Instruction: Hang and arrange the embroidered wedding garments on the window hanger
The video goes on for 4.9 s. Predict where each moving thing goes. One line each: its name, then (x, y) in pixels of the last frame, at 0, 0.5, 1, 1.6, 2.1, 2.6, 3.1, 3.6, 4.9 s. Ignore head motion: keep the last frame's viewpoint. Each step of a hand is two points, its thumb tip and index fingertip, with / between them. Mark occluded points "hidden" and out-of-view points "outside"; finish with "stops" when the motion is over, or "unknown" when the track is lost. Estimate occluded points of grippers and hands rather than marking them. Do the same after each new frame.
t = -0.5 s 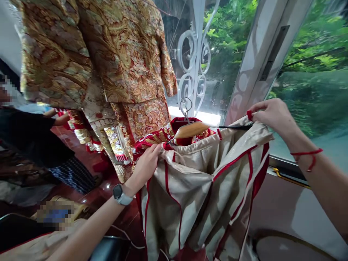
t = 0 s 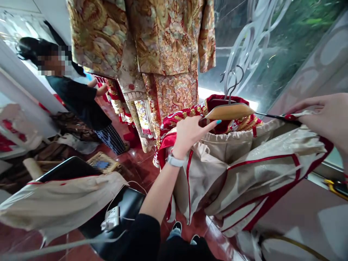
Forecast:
cream skirt with red trim: (231, 174) (218, 171) (214, 172) (214, 173) (208, 169) (210, 159) (208, 158) (210, 161) (203, 161)
left hand: (214, 121)/(200, 128) (228, 108)/(210, 116) (226, 108)/(208, 112) (229, 109)/(211, 110) (223, 108)/(204, 107) (220, 110)/(204, 111) (180, 117)/(188, 117) (180, 114)/(173, 124) (159, 118)/(162, 116)
right hand: (300, 117)/(289, 115) (285, 123)/(278, 112) (299, 133)/(291, 122) (276, 104)/(267, 97) (290, 144)/(301, 116) (299, 163)/(297, 138) (240, 117)/(234, 117) (248, 114)/(233, 108) (243, 119)/(231, 106)

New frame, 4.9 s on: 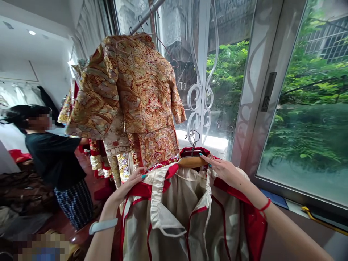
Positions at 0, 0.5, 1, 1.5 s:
cream skirt with red trim: (188, 216) (182, 219) (183, 227) (191, 228)
left hand: (143, 175)/(147, 171) (141, 175)/(139, 174) (156, 164)/(154, 160) unknown

